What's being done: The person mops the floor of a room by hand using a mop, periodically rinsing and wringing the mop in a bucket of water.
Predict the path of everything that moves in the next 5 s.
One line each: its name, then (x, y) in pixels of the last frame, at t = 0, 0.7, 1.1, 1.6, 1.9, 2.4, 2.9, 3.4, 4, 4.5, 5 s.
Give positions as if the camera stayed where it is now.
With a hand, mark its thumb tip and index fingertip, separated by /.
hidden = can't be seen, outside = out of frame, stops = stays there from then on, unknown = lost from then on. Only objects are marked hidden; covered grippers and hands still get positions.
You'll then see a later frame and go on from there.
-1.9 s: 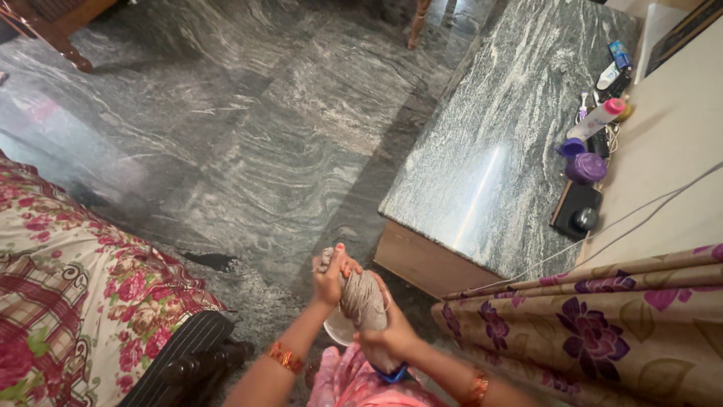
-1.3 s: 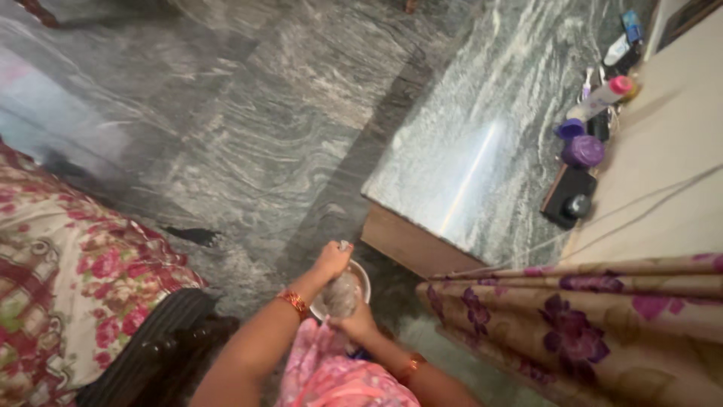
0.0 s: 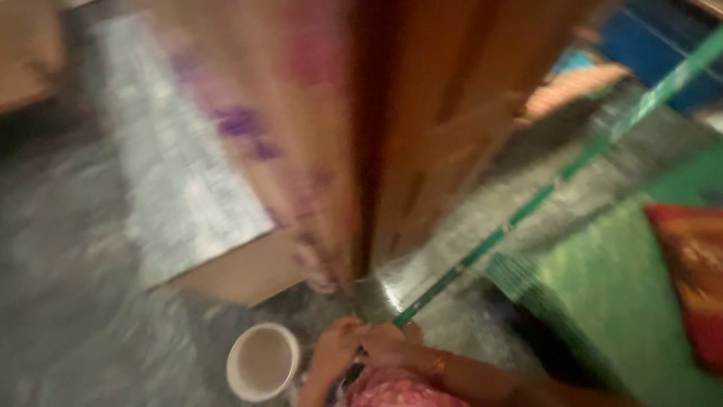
green-handled string mop: (497, 235) (596, 127) (637, 47) outside outside outside outside outside outside outside outside
left hand: (360, 334)/(356, 326) (610, 146)/(592, 165) (659, 50)/(649, 75) outside outside outside outside outside outside outside outside
right hand: (354, 364)/(361, 351) (560, 228)/(558, 227) (610, 154)/(610, 154) outside/(709, 91) outside/(721, 53) outside outside outside outside outside outside

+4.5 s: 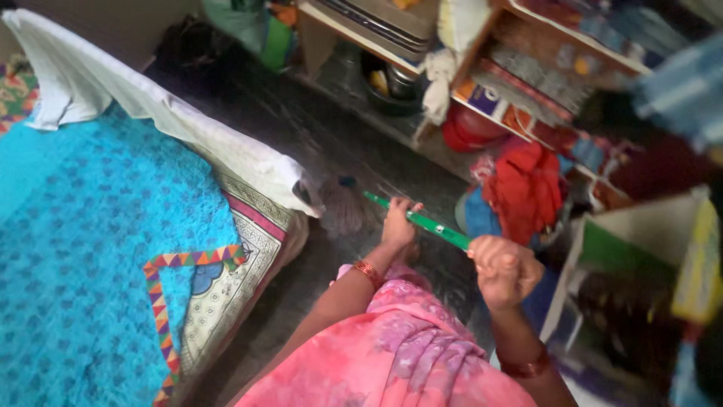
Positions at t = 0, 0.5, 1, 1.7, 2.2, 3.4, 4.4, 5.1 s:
green-handled string mop: (411, 216) (338, 23) (341, 18) outside outside (210, 12) (256, 33) (402, 38)
left hand: (418, 205)/(410, 207) (359, 72)/(349, 72) (366, 48)/(346, 36) (263, 4)/outside (258, 10)/outside (244, 24)/(241, 46) (274, 48)/(275, 57) (400, 59)/(400, 73)
right hand: (514, 259)/(494, 273) (377, 27)/(375, 38) (419, 2)/(413, 0) outside outside outside (288, 11)/outside outside

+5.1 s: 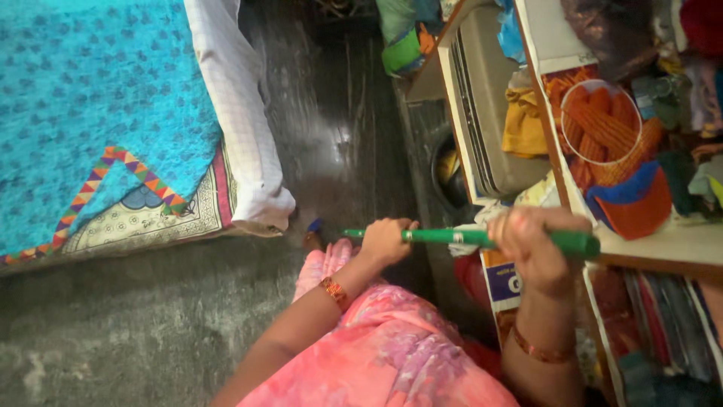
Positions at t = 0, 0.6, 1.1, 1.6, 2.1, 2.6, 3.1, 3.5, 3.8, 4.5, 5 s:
green-handled string mop: (404, 235) (342, 162) (383, 225) outside (370, 309) (286, 355) outside outside outside outside outside
left hand: (417, 224)/(410, 231) (346, 175)/(351, 154) (386, 251)/(395, 247) outside (366, 314)/(376, 305) (311, 344)/(314, 332) outside outside outside outside outside
right hand: (524, 220)/(526, 256) (318, 214)/(331, 222) (360, 308)/(363, 316) outside outside outside outside outside outside outside outside

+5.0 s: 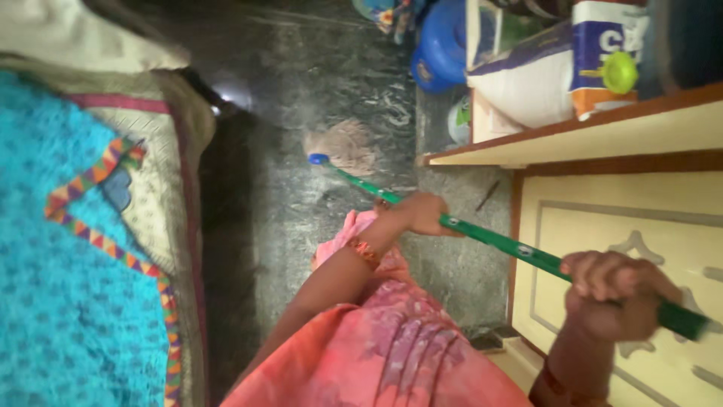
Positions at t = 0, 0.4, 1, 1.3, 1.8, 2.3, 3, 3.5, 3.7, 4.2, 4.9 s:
green-handled string mop: (441, 219) (304, 265) (464, 351) (524, 392) outside outside outside outside outside outside outside
left hand: (458, 239)/(438, 230) (329, 252)/(310, 249) (479, 323)/(465, 314) (518, 368)/(516, 358) (415, 382)/(420, 372) (316, 370)/(308, 364) (553, 396)/(542, 386) (520, 389)/(513, 374) (487, 399)/(486, 384) (455, 390)/(462, 389) outside
right hand: (631, 280)/(613, 295) (388, 308)/(392, 319) outside outside outside outside outside outside outside outside outside

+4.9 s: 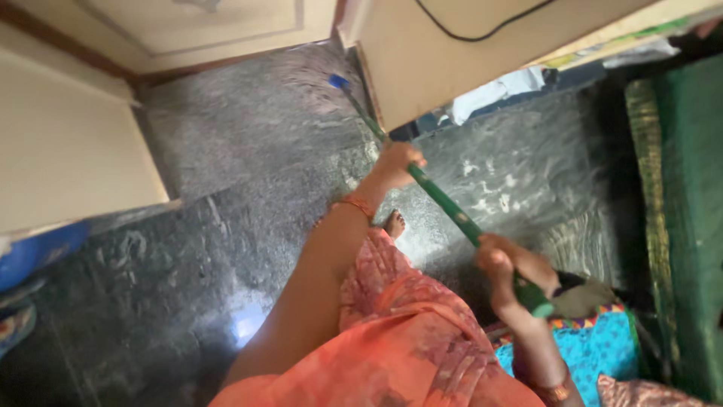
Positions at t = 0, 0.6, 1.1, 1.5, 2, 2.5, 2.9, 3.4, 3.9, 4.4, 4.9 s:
green-handled string mop: (412, 170) (383, 221) (338, 270) (520, 262) (552, 246) (388, 317) (465, 288) (652, 163) (569, 264) (495, 355) (584, 278)
left hand: (424, 164)/(416, 167) (388, 220)/(381, 218) (340, 255)/(335, 245) (496, 231)/(483, 241) (537, 236)/(528, 234) (378, 290)/(366, 292) (441, 262)/(430, 259) (629, 142)/(615, 141) (550, 237)/(535, 236) (467, 323)/(450, 327) (543, 231)/(516, 241)
right hand: (502, 254)/(489, 260) (565, 217)/(559, 252) (438, 261)/(447, 281) outside outside (482, 302)/(491, 303) (587, 275)/(592, 264) outside outside (590, 357)/(591, 349) outside

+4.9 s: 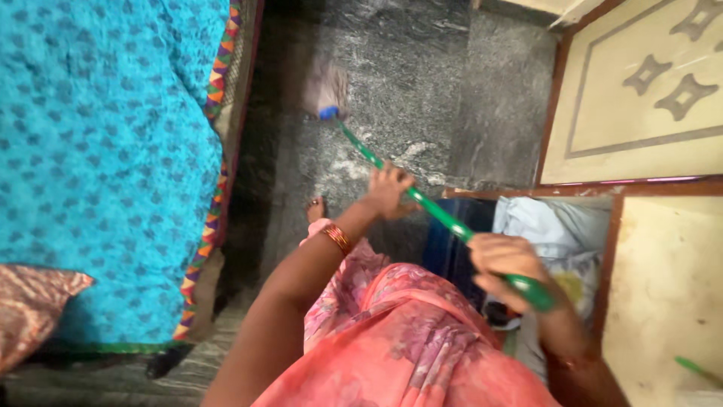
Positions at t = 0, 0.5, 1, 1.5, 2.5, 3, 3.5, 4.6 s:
green-handled string mop: (407, 189) (478, 288) (366, 140) (307, 118) (359, 306) (367, 347) outside outside
left hand: (418, 210)/(417, 182) (481, 281)/(470, 278) (379, 153)/(378, 151) (334, 119)/(322, 116) (372, 253)/(371, 259) (395, 311)/(386, 303) outside outside
right hand: (477, 280)/(501, 281) outside (422, 206)/(428, 213) (359, 164)/(374, 167) outside/(482, 390) outside outside outside

